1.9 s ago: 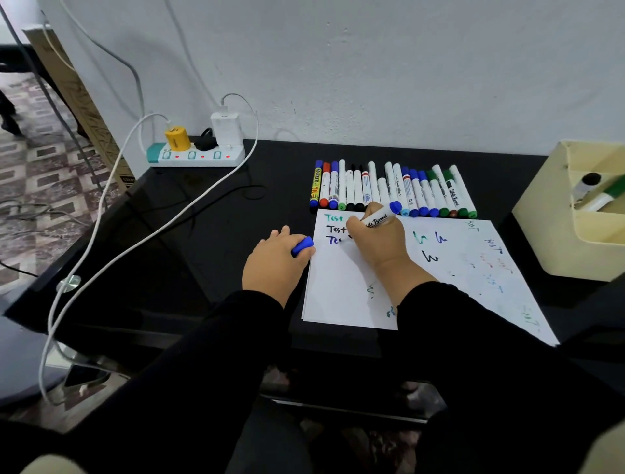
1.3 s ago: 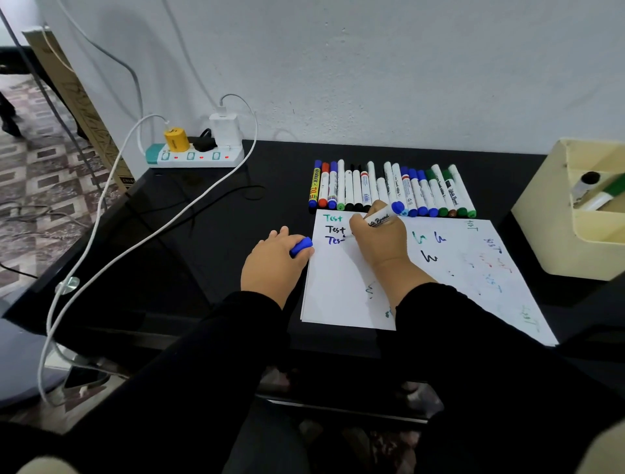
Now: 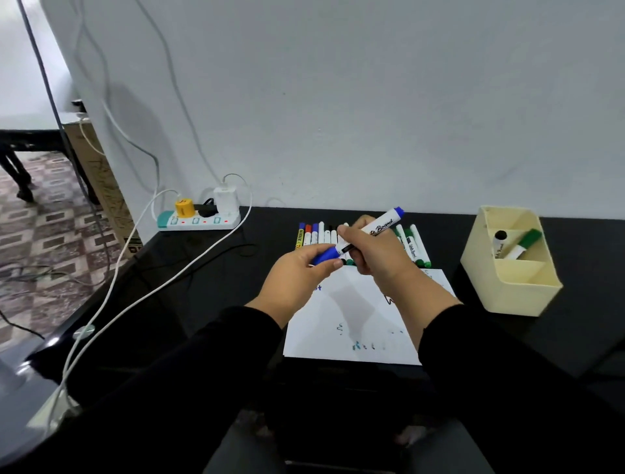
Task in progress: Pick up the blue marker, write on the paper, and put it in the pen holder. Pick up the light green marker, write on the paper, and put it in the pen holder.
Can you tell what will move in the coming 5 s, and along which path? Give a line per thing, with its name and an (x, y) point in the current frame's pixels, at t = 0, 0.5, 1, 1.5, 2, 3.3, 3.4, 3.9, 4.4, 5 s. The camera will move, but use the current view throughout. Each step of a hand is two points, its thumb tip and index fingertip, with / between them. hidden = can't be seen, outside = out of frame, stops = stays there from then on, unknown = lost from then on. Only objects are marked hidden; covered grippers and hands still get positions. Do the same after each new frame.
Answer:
blue whiteboard marker: (371, 230) (382, 229) (391, 236) (477, 239) (498, 223) (502, 237) (502, 245) stops
blue marker cap: (326, 256) (342, 243) (357, 247) hidden hidden hidden hidden hidden hidden hidden
white marker with light green ends: (420, 245) (420, 245) (420, 245) (420, 245) (420, 245) (420, 245) (420, 245) (420, 245) (422, 243) (393, 237)
white marker cap with green tip: (414, 231) (414, 231) (414, 231) (414, 231) (414, 231) (414, 231) (414, 231) (414, 231) (417, 232) (366, 230)
left hand: (342, 259)/(336, 245) (351, 244)/(353, 247) (325, 275)/(302, 248) (309, 300)/(289, 278) (309, 301)/(290, 279) (309, 300)/(291, 280) (309, 301)/(290, 280) (308, 300)/(291, 279) (309, 301)/(291, 279) (307, 296)/(287, 275)
right hand: (339, 228)/(357, 237) (367, 224)/(375, 231) (377, 223)/(380, 238) (467, 230)/(486, 229) (491, 222)/(509, 227) (468, 244)/(503, 238) (457, 240)/(483, 236) (419, 262)/(425, 243) (434, 261)/(434, 253) (422, 240)/(421, 240)

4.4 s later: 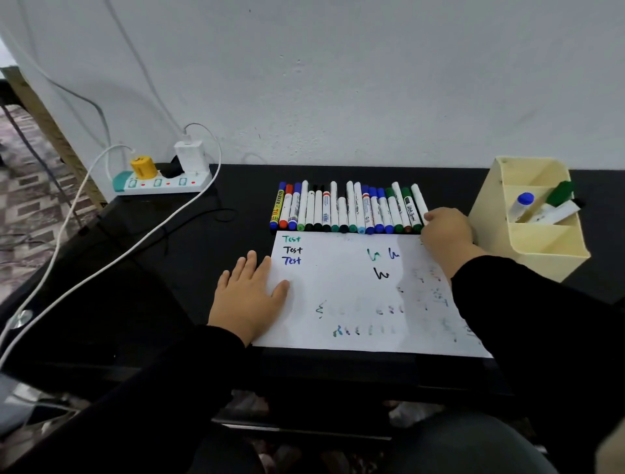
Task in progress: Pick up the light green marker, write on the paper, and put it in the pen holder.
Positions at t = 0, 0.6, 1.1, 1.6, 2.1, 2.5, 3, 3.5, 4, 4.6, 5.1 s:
white marker with light green ends: (421, 204) (387, 200) (351, 234) (343, 225) (338, 227) (334, 224) (354, 226) (311, 239) (308, 253) (314, 252) (319, 251)
white marker cap with green tip: (416, 191) (354, 190) (313, 253) (303, 248) (301, 253) (296, 249) (263, 256) (245, 274) stops
left hand: (285, 276)/(266, 250) (282, 271)/(260, 245) (317, 241)/(321, 237) (313, 243)/(318, 253) (308, 248)/(317, 264) (304, 242)/(309, 250) (277, 251)/(275, 243) (253, 271)/(259, 261) stops
right hand: (434, 226)/(434, 216) (421, 201)/(419, 203) (388, 198)/(377, 208) (320, 211)/(336, 231) (321, 220)/(329, 230) (317, 218)/(323, 225) (333, 209)/(332, 224) (295, 229)/(309, 245) (295, 241)/(308, 254) (308, 248)/(321, 254) (314, 248)/(325, 254)

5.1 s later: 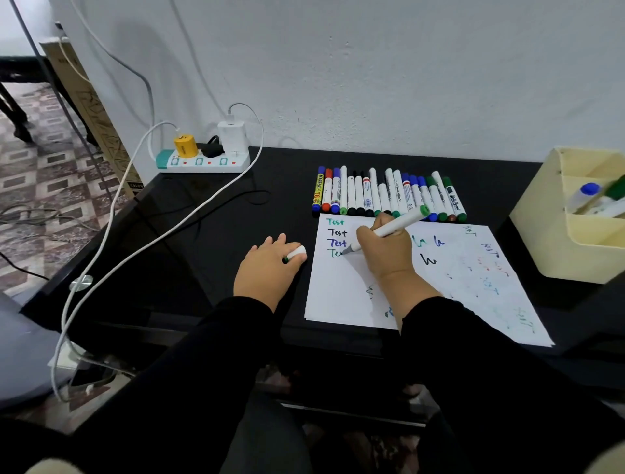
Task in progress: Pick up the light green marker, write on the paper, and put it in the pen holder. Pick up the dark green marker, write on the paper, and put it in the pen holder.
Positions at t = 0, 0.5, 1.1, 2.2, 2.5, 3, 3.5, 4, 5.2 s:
white marker with light green ends: (387, 229) (391, 228) (405, 204) (437, 181) (432, 185) (401, 193) (512, 178) (571, 197) (583, 188)
white marker cap with green tip: (295, 254) (295, 254) (303, 240) (368, 209) (371, 211) (346, 197) (471, 175) hidden hidden
left hand: (300, 250)/(301, 238) (300, 251)/(301, 242) (313, 241)/(314, 226) (371, 203)/(375, 218) (374, 206)/(377, 223) (360, 198)/(358, 192) (339, 260)/(307, 234) stops
right hand: (364, 230)/(378, 236) (368, 229)/(381, 235) (379, 198)/(387, 207) (394, 174)/(427, 188) (393, 179)/(414, 189) (384, 172)/(385, 187) (492, 177)/(492, 179) (567, 197)/(589, 188) (529, 190)/(540, 191)

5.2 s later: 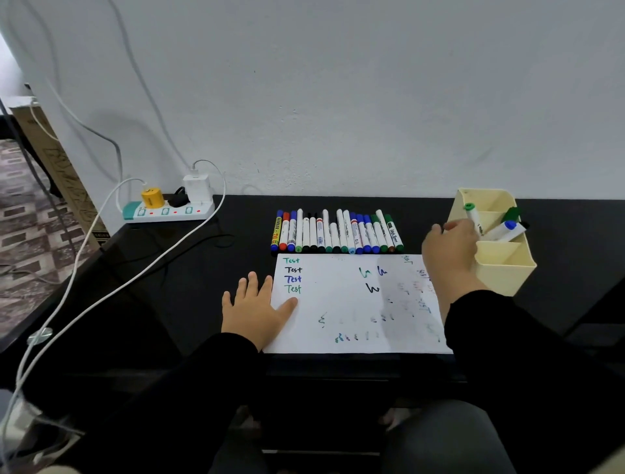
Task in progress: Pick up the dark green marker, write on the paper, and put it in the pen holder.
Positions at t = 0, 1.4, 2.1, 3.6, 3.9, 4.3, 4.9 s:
dark green whiteboard marker: (394, 233) (397, 230) (353, 252) (339, 245) (361, 244) (346, 257) (324, 279)
dark green marker cap: (388, 218) (387, 211) (317, 263) (315, 262) (298, 270) (263, 284) (262, 293)
left hand: (294, 295)/(267, 271) (288, 290)/(263, 270) (327, 262)/(325, 247) (320, 259)/(318, 273) (302, 268)/(301, 273) (270, 282)/(270, 277) (266, 291)/(266, 282)
right hand: (441, 224)/(450, 224) (402, 242)/(402, 245) (365, 227)/(371, 239) (325, 240)/(327, 245) (357, 234)/(361, 242) (327, 247)/(330, 258) (307, 267)/(322, 284)

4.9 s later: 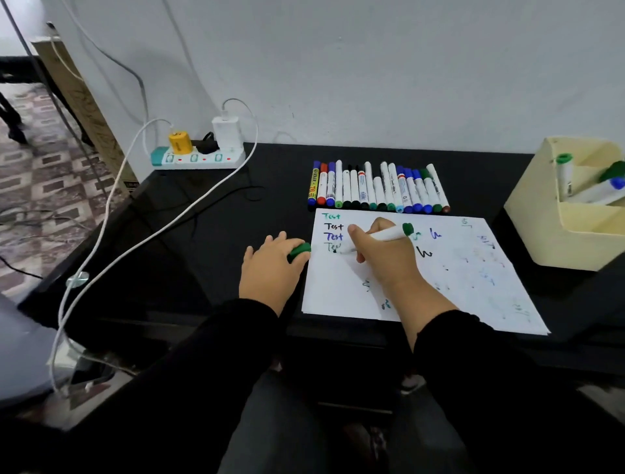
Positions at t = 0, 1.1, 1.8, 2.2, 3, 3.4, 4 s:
dark green whiteboard marker: (378, 237) (372, 242) (377, 240) (382, 239) (396, 230) (401, 198) (434, 182)
dark green marker cap: (300, 250) (300, 251) (300, 251) (300, 250) (298, 251) (312, 223) (375, 204)
left hand: (305, 248)/(304, 239) (306, 249)/(305, 238) (306, 249)/(304, 236) (306, 249)/(306, 239) (307, 249)/(304, 237) (325, 222)/(320, 207) (396, 212)/(392, 197)
right hand: (353, 223)/(371, 243) (350, 236)/(366, 247) (360, 238)/(375, 244) (366, 237)/(381, 243) (380, 227)/(385, 229) (383, 185)/(385, 194) (408, 172)/(445, 185)

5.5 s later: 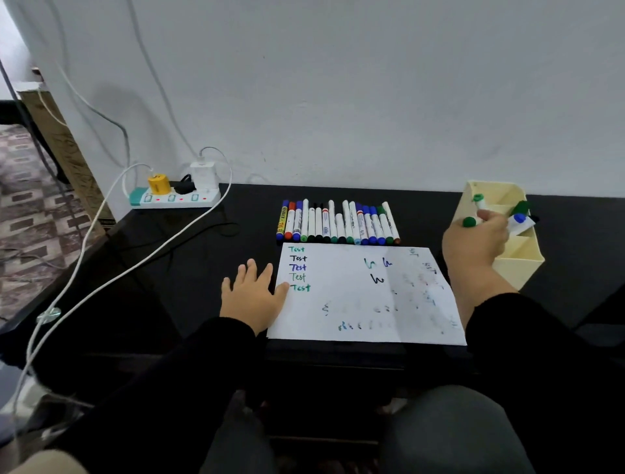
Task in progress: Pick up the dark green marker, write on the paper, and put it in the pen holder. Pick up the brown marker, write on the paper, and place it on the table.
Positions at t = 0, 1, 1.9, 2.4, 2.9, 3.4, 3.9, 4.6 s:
dark green whiteboard marker: (472, 223) (491, 220) stops
white marker with brown ends: (391, 222) (391, 222) (391, 222) (395, 219) (378, 214) (354, 244) (364, 238) (376, 237)
left hand: (283, 279)/(266, 260) (284, 279)/(267, 261) (283, 278)/(267, 258) (284, 278)/(268, 259) (286, 278)/(266, 257) (324, 262)/(324, 254) (334, 267)/(332, 271) (339, 271)/(343, 279)
right hand: (465, 221)/(487, 212) (441, 243)/(463, 231) (398, 233)/(400, 236) (393, 229)/(402, 237) (400, 234)/(395, 237) (387, 220)/(384, 228) (346, 229)/(346, 244) (347, 232)/(371, 246)

